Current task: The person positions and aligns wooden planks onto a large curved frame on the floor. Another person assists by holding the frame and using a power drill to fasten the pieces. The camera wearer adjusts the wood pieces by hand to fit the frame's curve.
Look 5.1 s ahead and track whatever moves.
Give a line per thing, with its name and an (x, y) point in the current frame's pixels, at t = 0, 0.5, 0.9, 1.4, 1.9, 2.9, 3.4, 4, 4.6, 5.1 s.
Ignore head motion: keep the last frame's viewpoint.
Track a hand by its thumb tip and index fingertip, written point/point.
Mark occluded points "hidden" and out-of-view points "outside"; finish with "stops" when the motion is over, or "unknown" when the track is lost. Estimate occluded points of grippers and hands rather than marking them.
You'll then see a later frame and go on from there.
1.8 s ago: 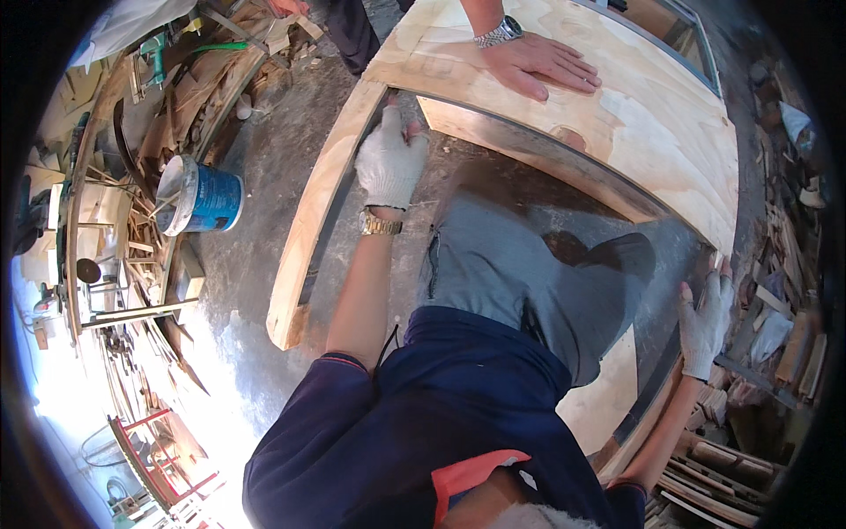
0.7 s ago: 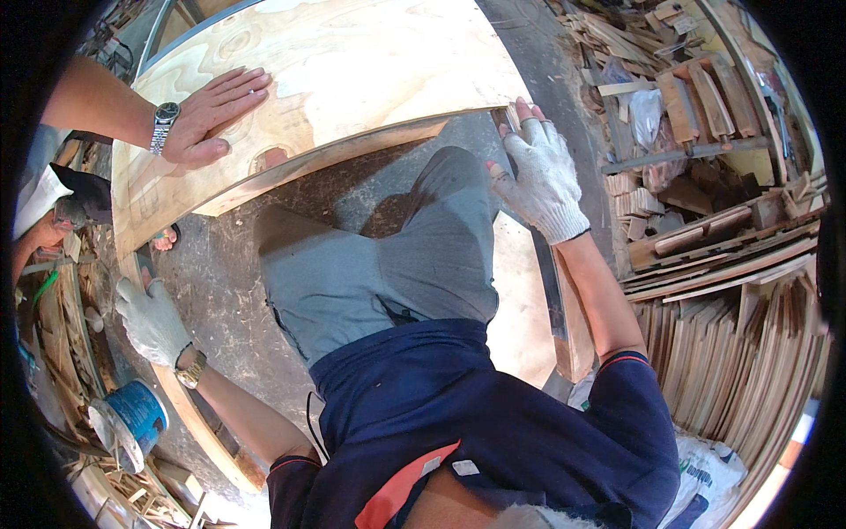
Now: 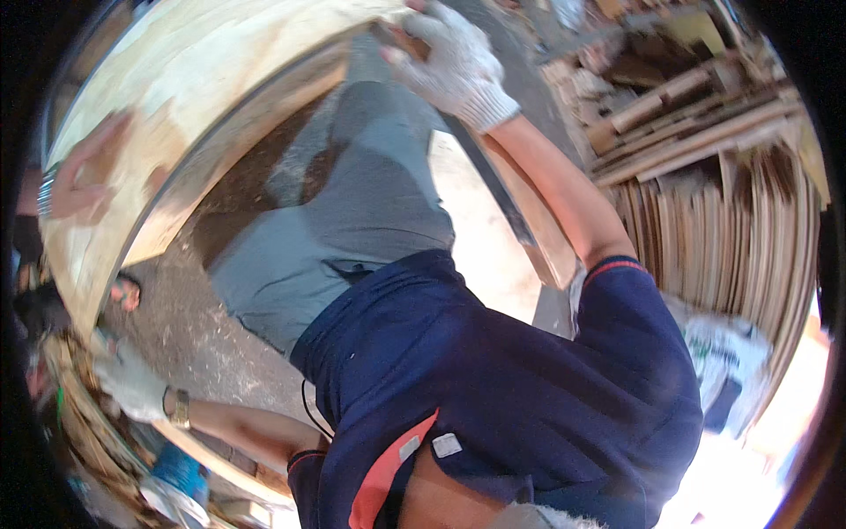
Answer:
plywood panel with two wooden legs: (165, 93) (165, 96) (160, 103) (171, 101) (151, 118) (153, 112) (156, 110) (153, 113) stops
right hand: (393, 54)/(400, 27) (641, 211)/(604, 189) (624, 223)/(587, 201) (622, 221)/(584, 201) (620, 210)/(589, 188) (618, 208)/(587, 181) (617, 207)/(588, 181) (615, 211)/(585, 185) (613, 206)/(587, 181) (616, 202)/(584, 182)

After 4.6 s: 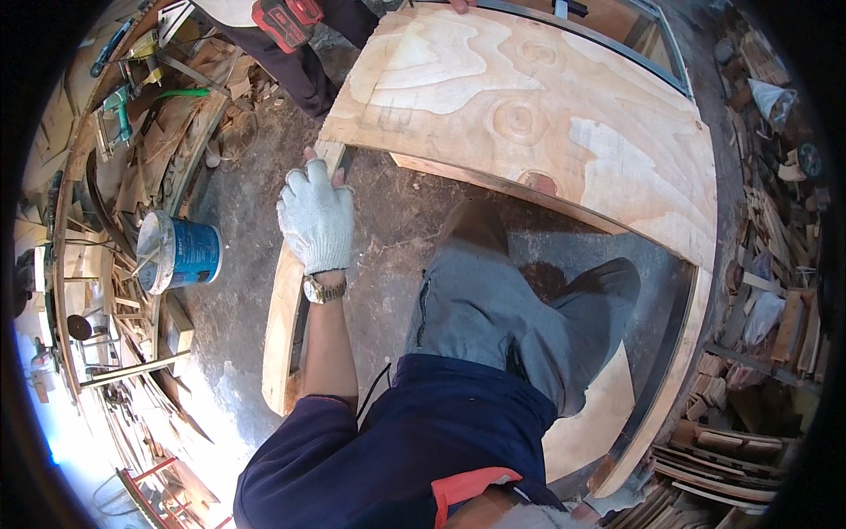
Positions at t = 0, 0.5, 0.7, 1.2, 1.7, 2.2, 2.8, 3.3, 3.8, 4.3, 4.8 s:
plywood panel with two wooden legs: (555, 122) (555, 121) (554, 121) (553, 118) (548, 129) (543, 125) (566, 133) (562, 130) (534, 122) (560, 137) (543, 130)
left hand: (336, 176)/(308, 154) (335, 175)/(308, 151) (337, 175)/(307, 153) (338, 174)/(310, 153) (328, 168)/(304, 155) (323, 161)/(303, 133) (322, 162)/(302, 136) (314, 170)/(303, 152) (313, 166)/(296, 138) (330, 167)/(307, 144) (342, 162)/(309, 165)
right hand: (652, 483)/(655, 455) (655, 483)/(655, 453) (652, 485)/(653, 455) (650, 470)/(652, 445) (746, 312)/(728, 285) (744, 221)/(720, 193) (732, 192)/(705, 169) (736, 183)/(716, 158) (721, 184)/(728, 166) (725, 193)/(721, 179) (685, 266)/(711, 244)

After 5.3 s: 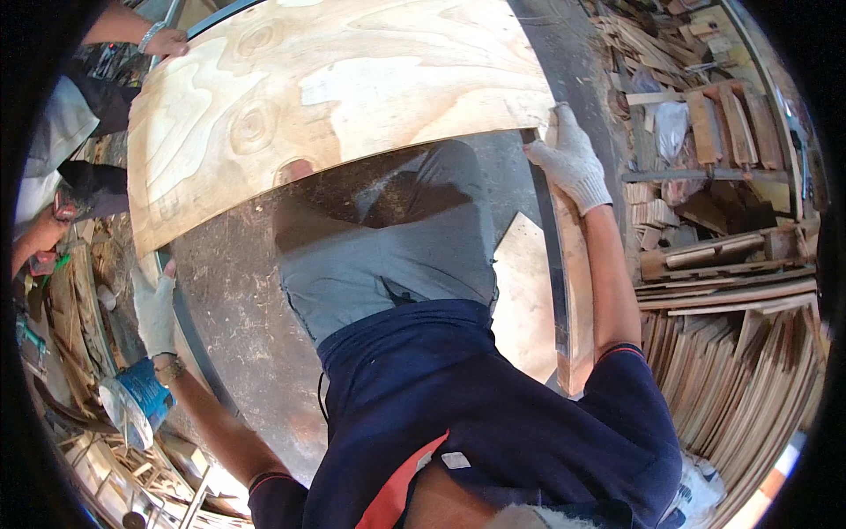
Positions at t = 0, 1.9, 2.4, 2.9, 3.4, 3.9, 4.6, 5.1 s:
plywood panel with two wooden legs: (317, 95) (339, 123) (338, 106) (313, 94) (300, 94) stops
left hand: (167, 266)/(133, 263) (171, 260)/(146, 232) (171, 256)/(137, 236) (172, 258)/(136, 241) (177, 260)/(149, 251) (180, 261)/(141, 255) stops

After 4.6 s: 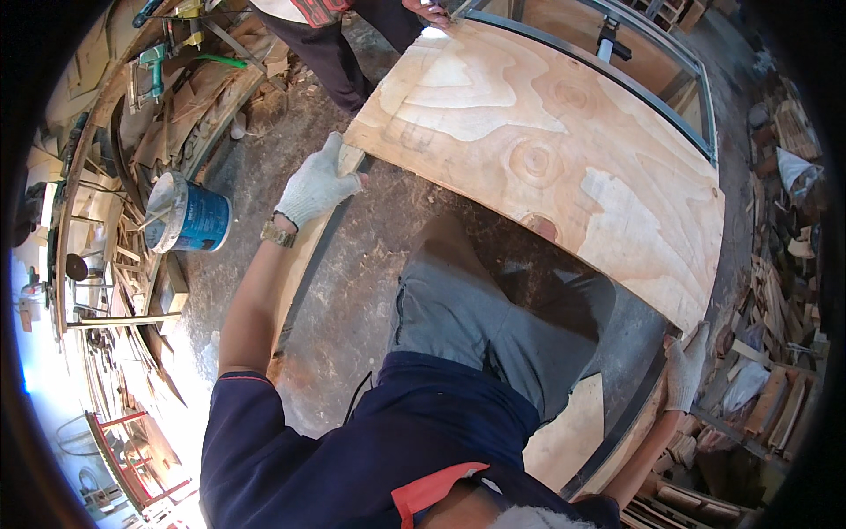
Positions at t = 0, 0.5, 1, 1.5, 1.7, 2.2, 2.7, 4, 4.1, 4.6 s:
plywood panel with two wooden legs: (571, 164) (571, 166) (571, 166) (570, 166) (570, 167) (571, 166) (572, 165) (570, 169) (570, 168) (585, 186)
left hand: (366, 180)/(331, 136) (365, 179)/(332, 135) (363, 177)/(329, 133) (362, 177)/(330, 135) (362, 176)/(330, 135) (362, 177)/(329, 132) (362, 177)/(329, 132) (364, 183)/(333, 137) (364, 180)/(333, 136) (350, 156)/(331, 119)

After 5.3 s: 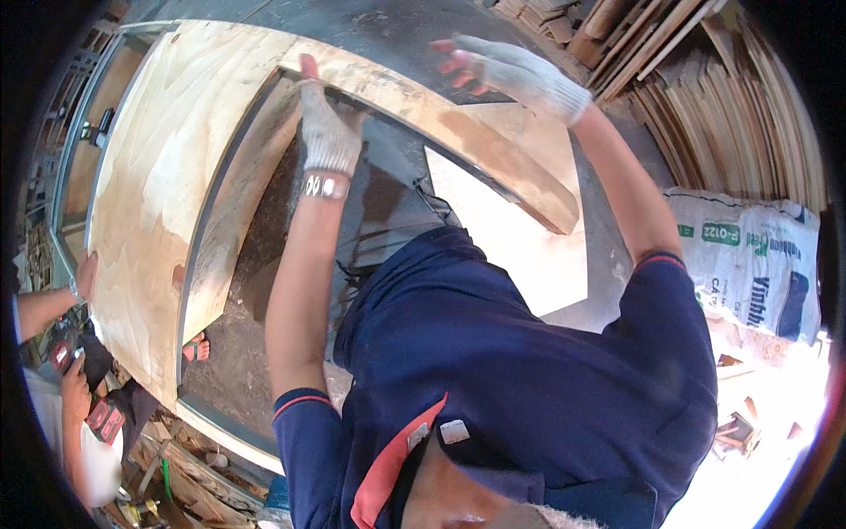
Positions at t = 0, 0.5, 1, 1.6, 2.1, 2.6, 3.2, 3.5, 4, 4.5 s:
plywood panel with two wooden legs: (161, 179) (172, 176) (174, 174) (167, 195) (169, 205) (175, 180) (171, 187) (175, 194) stops
left hand: (296, 66)/(322, 65) (274, 83)/(318, 53) (276, 83)/(315, 52) (301, 78)/(333, 49) (312, 53)/(336, 48) (322, 57)/(323, 53) (298, 92)/(349, 57) (323, 88)/(379, 56) (351, 78)/(387, 59) (461, 138)/(441, 81)
right hand: (453, 60)/(438, 49) (634, 173)/(585, 147) (612, 166)/(571, 150) (615, 158)/(571, 141) (616, 161)/(573, 143) (642, 190)/(608, 165) (625, 167)/(591, 146) (623, 160)/(587, 146) (621, 147)/(588, 131) (624, 148)/(588, 132)

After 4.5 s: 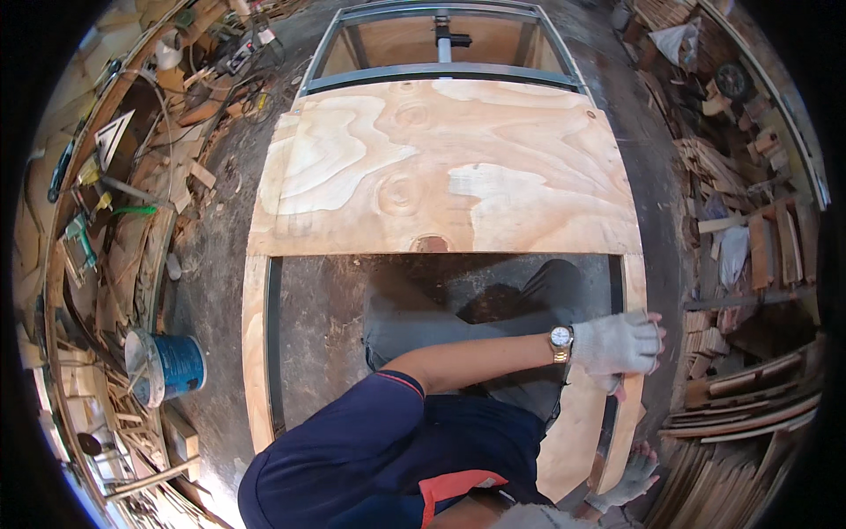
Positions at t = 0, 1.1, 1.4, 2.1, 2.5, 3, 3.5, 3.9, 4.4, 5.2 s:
plywood panel with two wooden legs: (449, 169) (448, 171) (449, 171) (461, 174) (459, 173) (456, 173) (480, 177) (524, 199) (518, 196) (462, 180)
right hand: (657, 475)/(652, 450) (654, 476)/(649, 456) (650, 476)/(645, 456) (649, 478)/(641, 457) (649, 477)/(640, 456) (649, 477)/(640, 456) (647, 479)/(642, 460) stops

